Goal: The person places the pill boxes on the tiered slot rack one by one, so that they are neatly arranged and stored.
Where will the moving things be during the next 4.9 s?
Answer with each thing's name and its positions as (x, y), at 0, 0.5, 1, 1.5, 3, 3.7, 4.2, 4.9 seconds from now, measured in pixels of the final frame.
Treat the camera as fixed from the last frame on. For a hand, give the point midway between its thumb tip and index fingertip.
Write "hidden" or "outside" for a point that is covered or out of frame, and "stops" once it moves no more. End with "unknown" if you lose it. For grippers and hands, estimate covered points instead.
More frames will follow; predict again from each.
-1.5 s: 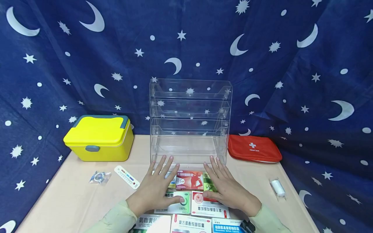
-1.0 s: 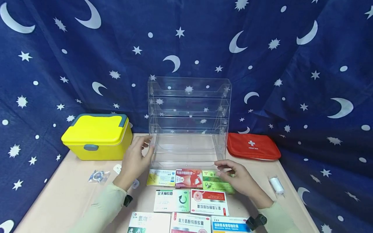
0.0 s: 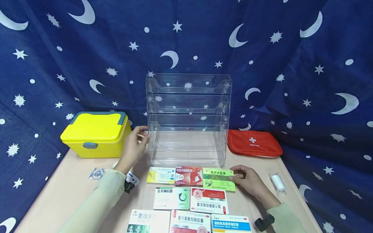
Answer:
green pill box: (219, 179) (221, 180) (219, 150) (184, 81) (167, 81) stops
red and white pill box: (209, 201) (209, 201) (209, 201) (209, 201) (209, 201) (209, 201) (209, 201) (209, 193)
right hand: (234, 175) (239, 177) (240, 148) (205, 78) (192, 83) (227, 189) (223, 197) (228, 190)

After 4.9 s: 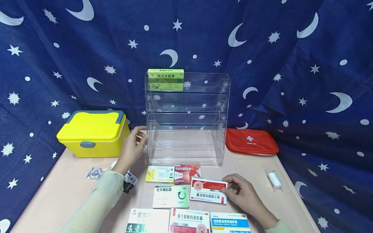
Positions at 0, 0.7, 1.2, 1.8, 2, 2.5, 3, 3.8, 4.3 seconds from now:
red and white pill box: (209, 191) (211, 180) (210, 99) (210, 67) (210, 64) (209, 66) (210, 70) (208, 78) (207, 79)
right hand: (227, 188) (231, 177) (232, 94) (233, 59) (233, 57) (230, 58) (230, 62) (227, 69) (226, 70)

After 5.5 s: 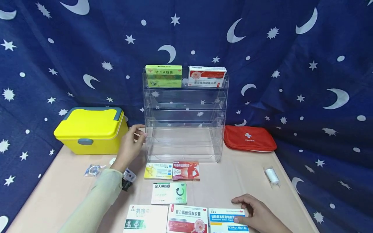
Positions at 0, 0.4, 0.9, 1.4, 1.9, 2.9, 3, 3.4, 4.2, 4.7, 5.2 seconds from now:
blue and white pill box: (228, 222) (228, 216) (227, 212) (226, 203) (226, 205) (187, 114) (183, 104) (171, 88) (165, 97) stops
right hand: (238, 211) (235, 208) (240, 206) (242, 196) (245, 203) (204, 107) (200, 97) (188, 80) (181, 89) (194, 127) (198, 173)

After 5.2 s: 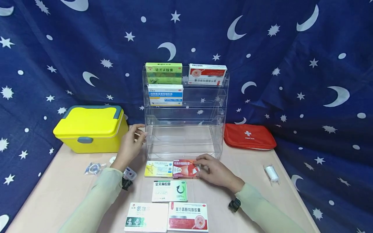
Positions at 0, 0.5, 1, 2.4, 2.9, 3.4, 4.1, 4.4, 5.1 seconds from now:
red pill box: (186, 169) (190, 173) (190, 173) (197, 148) (207, 85) (204, 92) (209, 96) stops
right hand: (198, 171) (201, 176) (203, 170) (215, 147) (227, 82) (220, 85) (214, 114) (196, 174) (188, 192)

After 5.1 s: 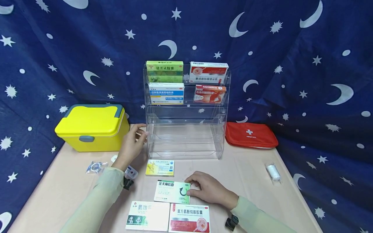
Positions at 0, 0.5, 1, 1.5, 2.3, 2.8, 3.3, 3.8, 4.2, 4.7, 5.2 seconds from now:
white and green pill box with ring logo: (173, 192) (173, 187) (176, 184) (176, 189) (173, 104) (166, 114) stops
red and white pill box: (189, 218) (189, 218) (189, 218) (189, 218) (189, 218) (189, 218) (189, 218) (189, 218) (189, 218) (191, 218) (193, 207)
right hand: (189, 191) (188, 182) (190, 180) (192, 188) (189, 104) (181, 109) (183, 112) (199, 175) (206, 207) (208, 210) (208, 200)

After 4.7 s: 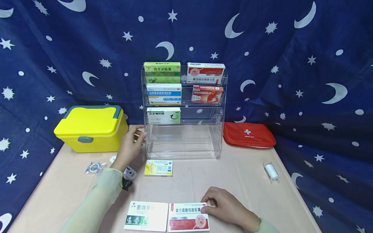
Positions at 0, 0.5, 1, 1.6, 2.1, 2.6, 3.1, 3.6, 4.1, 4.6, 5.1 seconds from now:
red and white pill box: (189, 217) (192, 207) (192, 197) (193, 202) (204, 145) (202, 106) (203, 111) stops
right hand: (206, 210) (206, 200) (208, 192) (211, 201) (223, 144) (219, 100) (219, 106) (195, 145) (170, 171) (171, 176) (173, 172)

